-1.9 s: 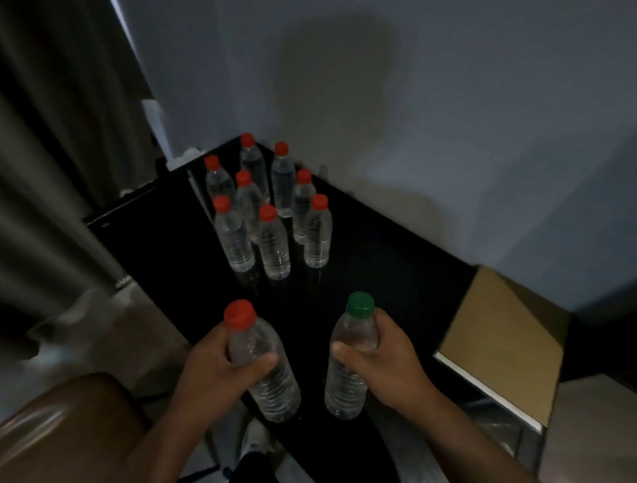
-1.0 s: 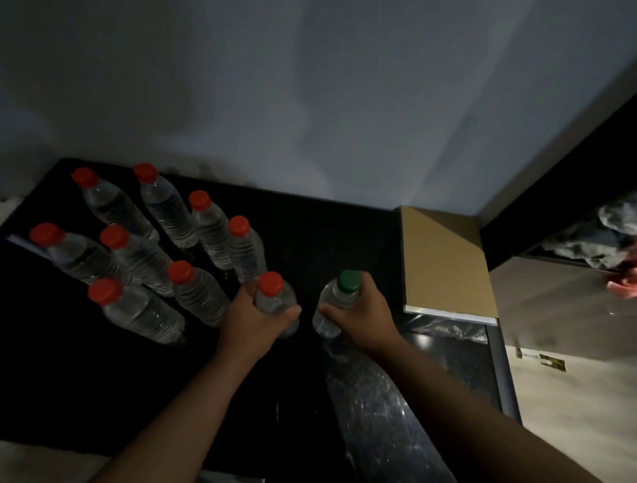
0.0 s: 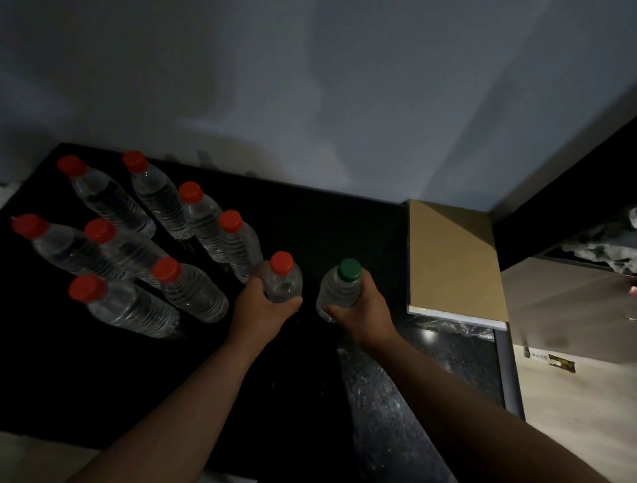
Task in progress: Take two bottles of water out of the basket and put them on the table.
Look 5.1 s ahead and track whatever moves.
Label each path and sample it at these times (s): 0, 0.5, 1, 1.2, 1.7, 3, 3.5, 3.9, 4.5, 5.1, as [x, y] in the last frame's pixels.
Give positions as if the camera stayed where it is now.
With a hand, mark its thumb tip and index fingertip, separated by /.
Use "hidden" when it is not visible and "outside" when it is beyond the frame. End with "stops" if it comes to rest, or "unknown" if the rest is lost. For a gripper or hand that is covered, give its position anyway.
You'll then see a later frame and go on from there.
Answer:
red-capped water bottle: [283, 282] [292, 265] [294, 268] [294, 268] [294, 268] [294, 268] hidden hidden hidden hidden
green-capped water bottle: [339, 290] [340, 257] [339, 258] [339, 258] [339, 258] [339, 258] hidden hidden hidden hidden
left hand: [301, 300]/[278, 268] [305, 285]/[295, 257] [295, 305]/[283, 292] [284, 339]/[283, 324] [213, 380]/[212, 354] outside unknown
right hand: [324, 308]/[341, 271] [329, 273]/[345, 242] [337, 318]/[340, 311] [334, 333]/[335, 321] [314, 373]/[312, 350] outside outside outside outside outside

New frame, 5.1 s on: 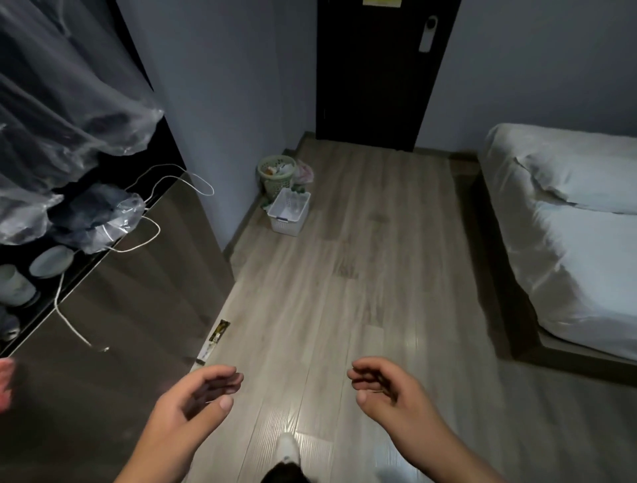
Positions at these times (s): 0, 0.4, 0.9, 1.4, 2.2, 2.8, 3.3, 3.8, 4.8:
left hand: [240, 416]/[239, 370] [267, 276]/[262, 266] [328, 183]/[326, 179] [366, 127]/[360, 131] [345, 77]/[344, 78] [370, 58]/[364, 62] [343, 64]/[333, 75] [320, 60]/[313, 67] [321, 98]/[316, 109]
right hand: [359, 401]/[352, 372] [349, 275]/[346, 262] [400, 203]/[398, 191] [418, 139]/[415, 130] [386, 85]/[383, 82] [401, 69]/[398, 65] [362, 65]/[358, 62] [331, 60]/[326, 55] [309, 98]/[305, 99]

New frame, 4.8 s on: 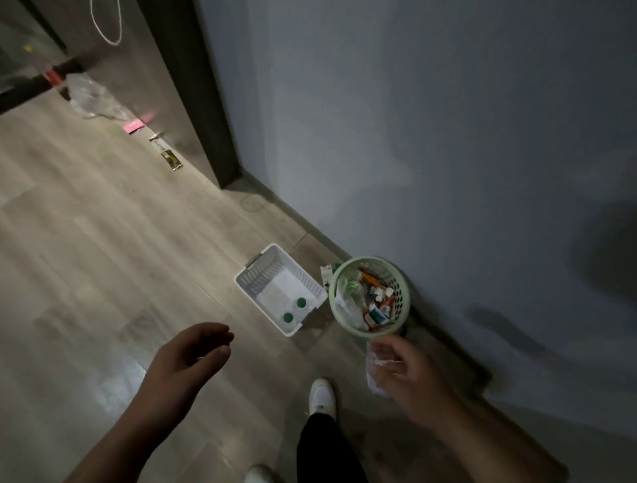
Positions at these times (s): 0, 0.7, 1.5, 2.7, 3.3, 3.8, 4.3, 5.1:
green-capped water bottle: [289, 321] [289, 321] [289, 322] [221, 341] outside hidden hidden outside
green-capped water bottle: [302, 306] [302, 306] [295, 293] [259, 319] [65, 462] hidden outside outside
left hand: [230, 357]/[233, 331] [287, 334]/[281, 315] [293, 324]/[286, 314] [220, 330]/[222, 322] outside unknown
right hand: [368, 367]/[364, 346] [301, 316]/[307, 297] [287, 301]/[296, 285] [247, 318]/[249, 306] outside/[15, 430] unknown

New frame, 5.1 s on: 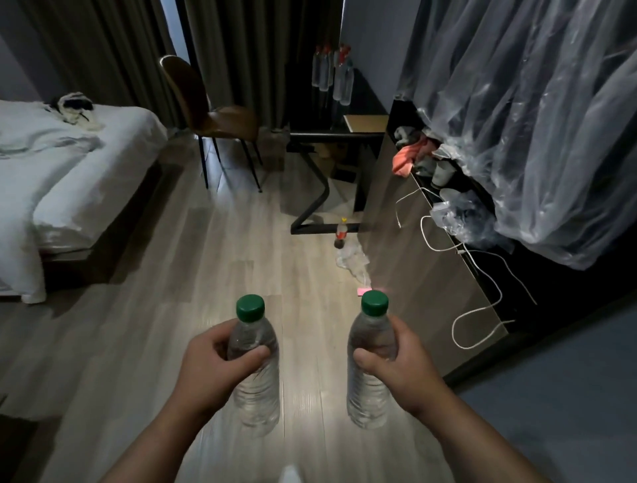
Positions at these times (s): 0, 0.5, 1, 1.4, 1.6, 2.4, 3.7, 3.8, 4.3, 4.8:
green-capped water bottle: [254, 364] [294, 219] [258, 155] [236, 121] [238, 106] [235, 64] [289, 63] [296, 67] [321, 79] [325, 84]
green-capped water bottle: [371, 359] [362, 219] [309, 137] [275, 105] [277, 94] [265, 66] [305, 66] [309, 66] [325, 75] [328, 81]
left hand: [267, 355]/[269, 334] [306, 200]/[305, 193] [267, 130]/[263, 132] [240, 98]/[238, 105] [242, 85]/[242, 88] [239, 46]/[238, 49] [290, 50]/[294, 55] [298, 55]/[300, 59] [320, 70]/[324, 67] [322, 76]/[328, 73]
right hand: [358, 356]/[360, 330] [352, 215]/[357, 205] [302, 137]/[303, 129] [269, 106]/[270, 96] [273, 96]/[274, 87] [259, 66]/[263, 62] [301, 63]/[311, 66] [304, 64]/[314, 66] [321, 73]/[332, 74] [321, 81]/[334, 81]

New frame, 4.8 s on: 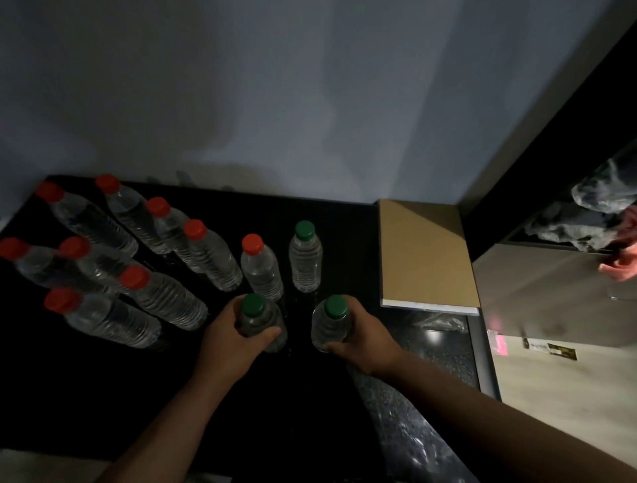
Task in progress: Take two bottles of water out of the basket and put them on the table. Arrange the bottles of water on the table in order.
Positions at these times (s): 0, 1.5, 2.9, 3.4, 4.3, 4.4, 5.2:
green-capped water bottle: [263, 323] [249, 314] stops
red-capped water bottle: [135, 215] [135, 215] [146, 190] [175, 161] [190, 161] [189, 160] [194, 164]
red-capped water bottle: [177, 234] [177, 234] [180, 198] [198, 164] [215, 165] stops
left hand: [276, 332]/[260, 304] [9, 241]/outside [134, 179]/[129, 163] [165, 145]/[154, 134] [178, 153]/[170, 132] stops
right hand: [322, 348]/[328, 302] [146, 206]/[145, 192] [168, 179]/[177, 166] [184, 143]/[195, 134] [192, 161]/[214, 140] [193, 160]/[216, 139] [190, 162]/[219, 143]

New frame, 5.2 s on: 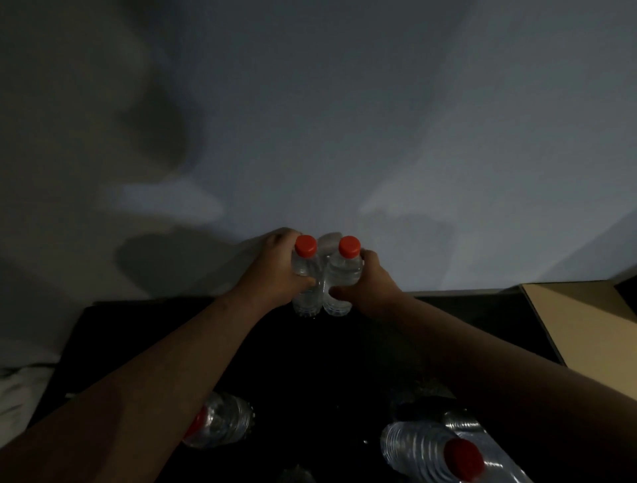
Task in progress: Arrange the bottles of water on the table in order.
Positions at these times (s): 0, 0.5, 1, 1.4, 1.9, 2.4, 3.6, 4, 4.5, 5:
red-capped water bottle: [217, 420] [217, 420] [217, 420] [215, 423] [214, 417] [227, 415] [306, 314] [307, 308] [308, 305] [307, 315]
red-capped water bottle: outside outside outside outside outside [319, 437] [347, 316] [348, 314] [349, 308] [348, 318]
left hand: [313, 281]/[307, 249] [268, 308]/[270, 307] outside [199, 449]/[190, 413] [216, 436]/[194, 414] [234, 410]/[221, 385] [324, 328]/[299, 269] [320, 345]/[310, 291] [321, 342]/[310, 291] [305, 357]/[294, 307]
right hand: [332, 290]/[355, 254] [362, 373]/[350, 331] outside outside outside [325, 432]/[350, 422] [340, 327]/[366, 269] [337, 346]/[360, 275] [338, 336]/[348, 277] [357, 348]/[382, 281]

